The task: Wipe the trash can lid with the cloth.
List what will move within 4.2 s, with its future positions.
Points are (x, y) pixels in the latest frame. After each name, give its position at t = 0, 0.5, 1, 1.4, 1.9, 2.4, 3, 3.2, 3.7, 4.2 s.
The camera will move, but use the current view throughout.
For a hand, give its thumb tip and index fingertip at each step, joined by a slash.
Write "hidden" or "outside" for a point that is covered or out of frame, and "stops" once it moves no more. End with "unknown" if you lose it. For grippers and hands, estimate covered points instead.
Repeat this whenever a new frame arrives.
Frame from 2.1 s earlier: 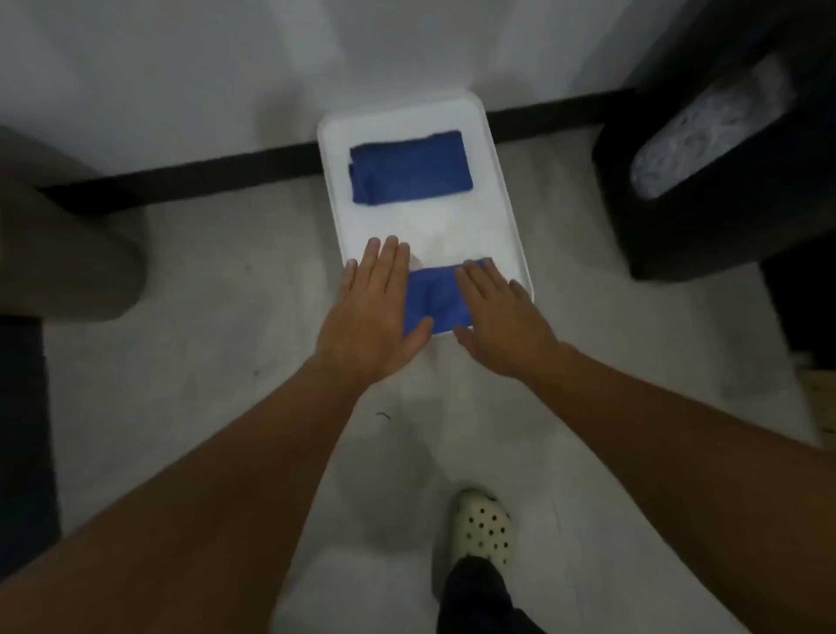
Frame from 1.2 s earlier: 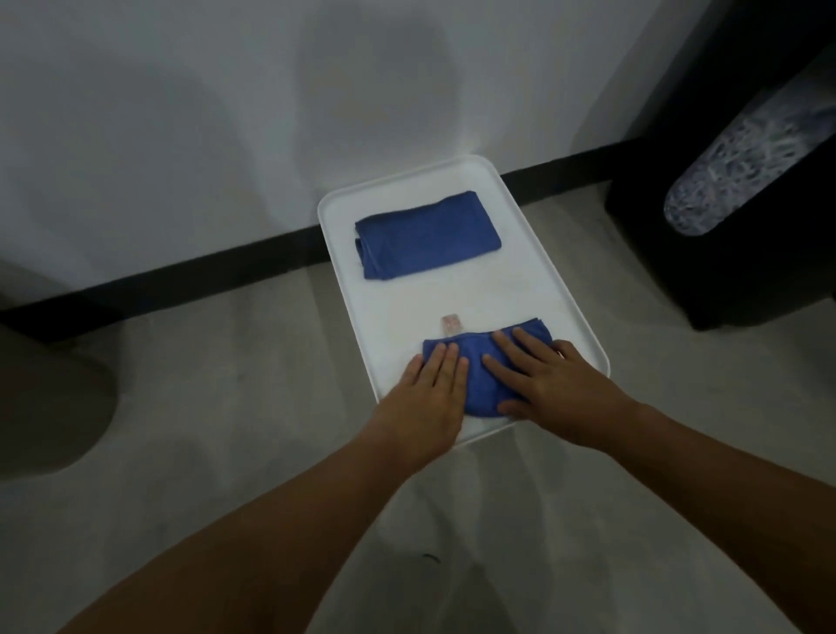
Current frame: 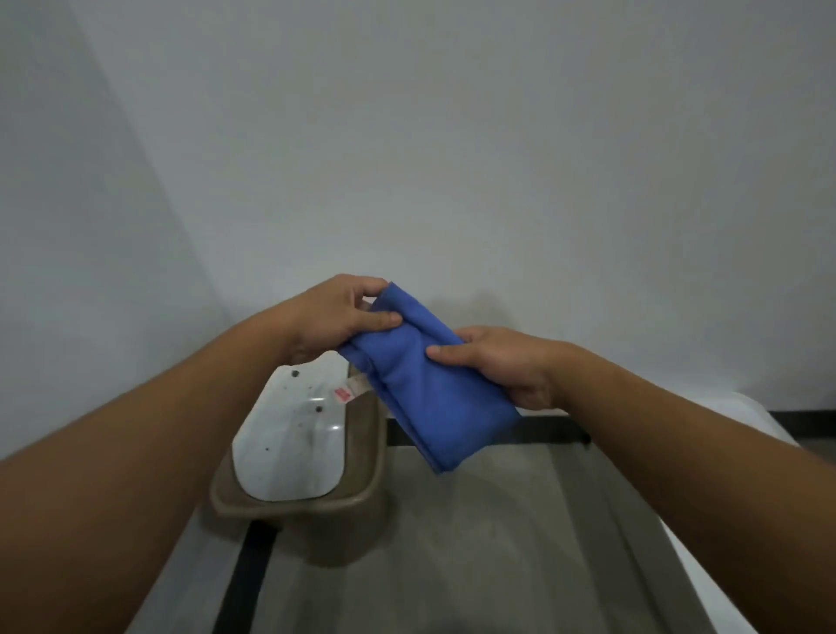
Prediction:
blue cloth with a tag: (428, 380) (345, 297) (302, 367) (353, 396) (390, 505) (418, 404) (365, 383) (358, 393) (360, 356) (290, 373)
left hand: (402, 317)/(412, 313) (243, 289)/(252, 294) (244, 401)/(259, 399) (290, 411)/(305, 400) (330, 395)/(321, 379) (332, 396)/(322, 382) (329, 400)/(322, 382) (322, 414)/(317, 379) (329, 395)/(309, 405) (327, 397)/(314, 406)
right hand: (426, 350)/(411, 358) (338, 272)/(328, 277) (287, 388)/(275, 348) (336, 439)/(317, 386) (395, 568)/(366, 514) (430, 368)/(412, 377) (351, 405)/(344, 370) (369, 369)/(355, 377) (361, 355)/(364, 358) (302, 362)/(295, 380)

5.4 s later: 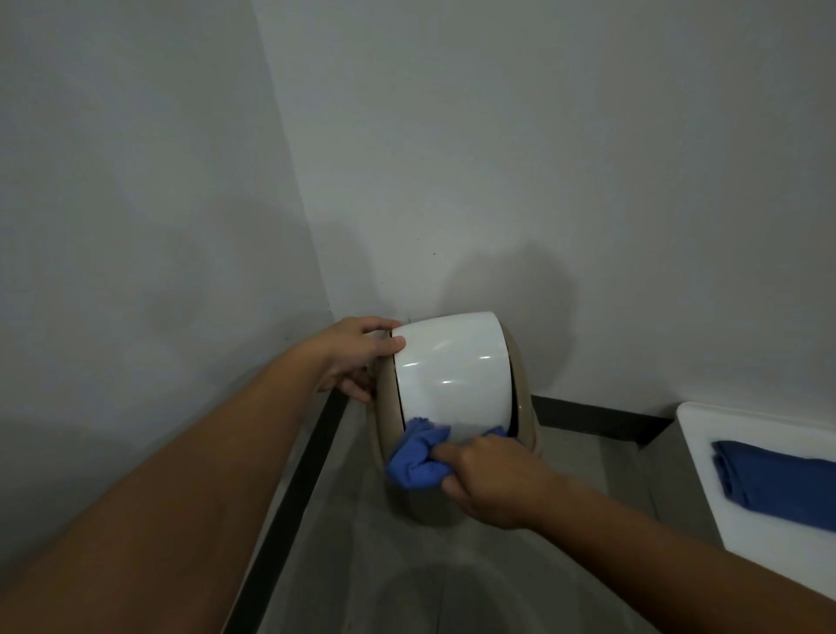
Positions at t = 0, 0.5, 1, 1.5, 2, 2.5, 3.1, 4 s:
blue cloth with a tag: (428, 454) (531, 368) (519, 388) (516, 438) (517, 405) (539, 393) (568, 406) (609, 418)
brown trash can with white swing lid: (452, 408) (452, 408) (470, 420) (479, 429) (503, 428) (518, 430) (543, 418) (558, 430)
left hand: (405, 338)/(404, 326) (410, 341)/(406, 326) (409, 341)/(404, 331) (400, 350)/(389, 341) (419, 362)/(391, 355) (478, 431)/(438, 400) (470, 420)/(460, 328) (473, 442)/(480, 330)
right hand: (437, 463)/(434, 457) (554, 351)/(537, 346) (496, 415)/(530, 371) (556, 408)/(542, 396) (498, 428)/(509, 391) (538, 421)/(544, 382) (556, 414)/(576, 372) (624, 437)/(625, 411)

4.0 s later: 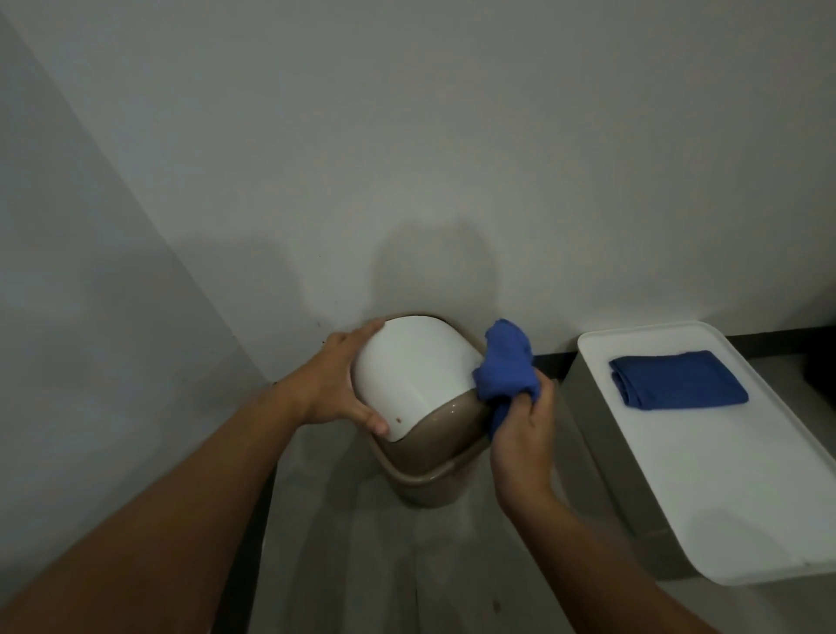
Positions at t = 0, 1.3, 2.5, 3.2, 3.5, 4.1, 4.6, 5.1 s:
blue cloth with a tag: (506, 371) (489, 403) (509, 388) (451, 398) (447, 392) (438, 367) (421, 360) (388, 428)
brown trash can with white swing lid: (425, 405) (462, 383) (429, 403) (379, 395) (361, 403) (365, 410) (348, 396) (358, 383)
left hand: (392, 428)/(381, 320) (477, 438)/(419, 360) (397, 427)/(363, 379) (395, 434)/(373, 398) (332, 396)/(324, 367) (288, 389)/(289, 374) (296, 419)/(282, 402) (317, 412)/(300, 409)
right hand: (520, 384)/(517, 361) (484, 445)/(490, 403) (518, 398)/(520, 372) (457, 410)/(456, 381) (466, 387)/(461, 362) (435, 399)/(440, 368) (425, 382)/(424, 358) (371, 462)/(378, 420)

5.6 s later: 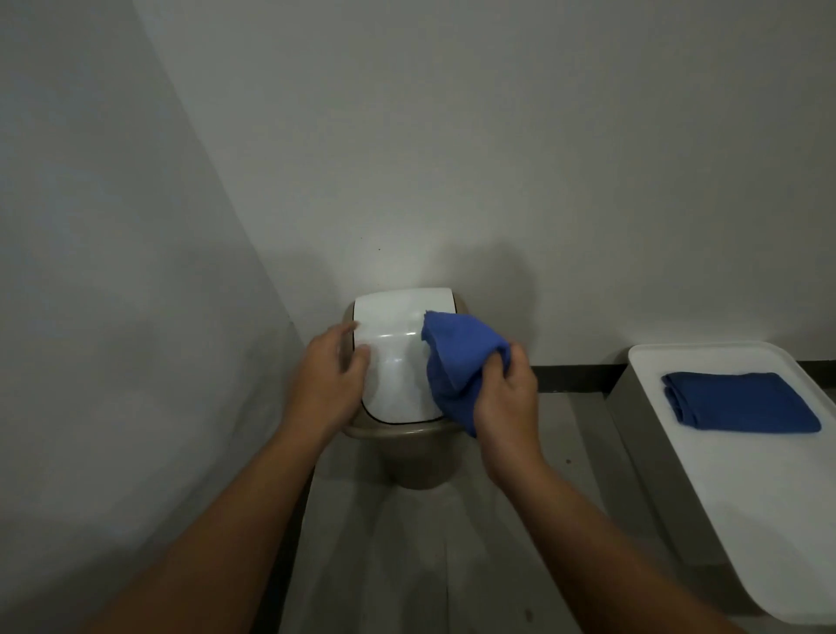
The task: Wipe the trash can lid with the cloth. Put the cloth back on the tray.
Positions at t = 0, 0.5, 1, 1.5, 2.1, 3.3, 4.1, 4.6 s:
blue cloth with a tag: (462, 365) (415, 328) (441, 356) (518, 352) (419, 360) (724, 436) (835, 524) (835, 546)
brown trash can with white swing lid: (409, 382) (410, 390) (410, 390) (410, 390) (337, 378) (510, 436) stops
left hand: (366, 340)/(354, 317) (374, 293)/(382, 285) (433, 297)/(437, 284) (343, 331)/(333, 310) (275, 354)/(292, 339) (694, 411)/(680, 389) (800, 597)/(814, 571) (787, 511)/(758, 493)
right hand: (489, 342)/(474, 336) (403, 311)/(405, 288) (425, 340)/(415, 333) (513, 343)/(503, 348) (410, 360)/(401, 358) (705, 419)/(692, 423) outside outside

